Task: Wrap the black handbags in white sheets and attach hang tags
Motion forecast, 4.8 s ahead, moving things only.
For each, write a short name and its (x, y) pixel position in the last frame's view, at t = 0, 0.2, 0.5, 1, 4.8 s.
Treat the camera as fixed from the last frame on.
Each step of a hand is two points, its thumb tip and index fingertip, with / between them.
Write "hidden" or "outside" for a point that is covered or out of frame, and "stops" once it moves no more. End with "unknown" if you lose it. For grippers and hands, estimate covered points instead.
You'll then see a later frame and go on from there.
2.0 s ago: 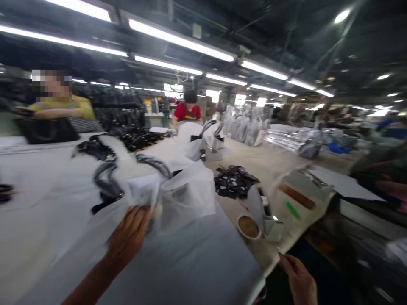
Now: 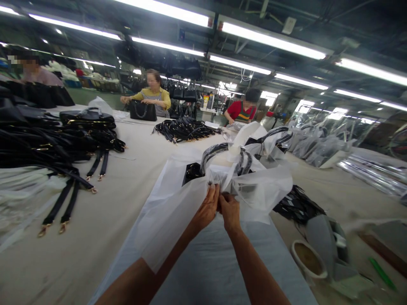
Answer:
black handbag wrapped in white sheet: (223, 180) (222, 180) (219, 178) (218, 184) (224, 189)
left hand: (212, 202)/(219, 186) (211, 202)/(218, 185) (213, 200)/(220, 184) (213, 212)/(221, 197) unknown

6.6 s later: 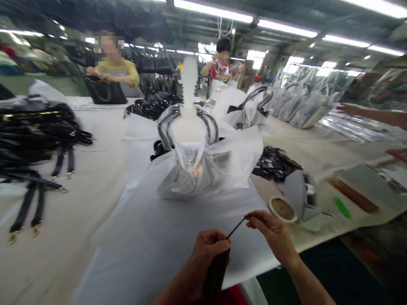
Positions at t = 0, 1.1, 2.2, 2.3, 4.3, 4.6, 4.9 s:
black hang tag with cord: (217, 269) (201, 263) (209, 266) (208, 268) hidden hidden (208, 245)
left hand: (231, 242)/(227, 244) (215, 240)/(213, 246) (221, 241)/(220, 249) (220, 243)/(219, 250) (189, 186)/(182, 170) (177, 179)/(173, 169) (173, 181)/(174, 180)
right hand: (249, 216)/(247, 214) (228, 209)/(229, 206) (230, 208)/(230, 204) (228, 209)/(226, 203) unknown

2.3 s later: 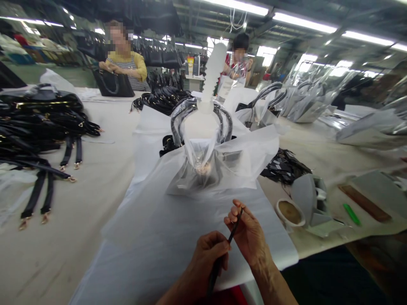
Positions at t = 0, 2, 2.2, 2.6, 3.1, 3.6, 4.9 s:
black hang tag with cord: (216, 269) hidden hidden (215, 246) (205, 247) (205, 247) (205, 253)
left hand: (229, 244)/(227, 251) (197, 184)/(191, 168) (186, 176)/(182, 166) (181, 178)/(183, 177) (182, 180)/(188, 171) (179, 180)/(173, 167) (167, 149)/(167, 151)

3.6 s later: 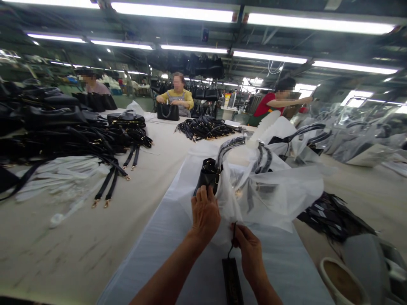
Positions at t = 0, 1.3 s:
left hand: (213, 199)/(210, 186) (210, 170)/(210, 172)
right hand: (234, 225)/(230, 232) (223, 235)/(219, 240)

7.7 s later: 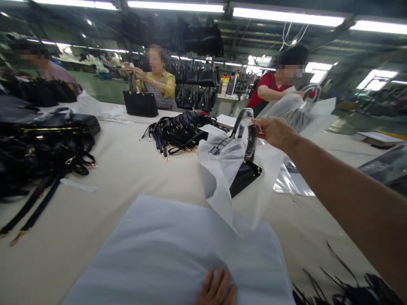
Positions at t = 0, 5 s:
black handbag wrapped in white sheet: (238, 169) (219, 136)
black handbag with gold emblem: (141, 103) (117, 137)
left hand: (231, 297)/(235, 288) (109, 149)/(108, 134)

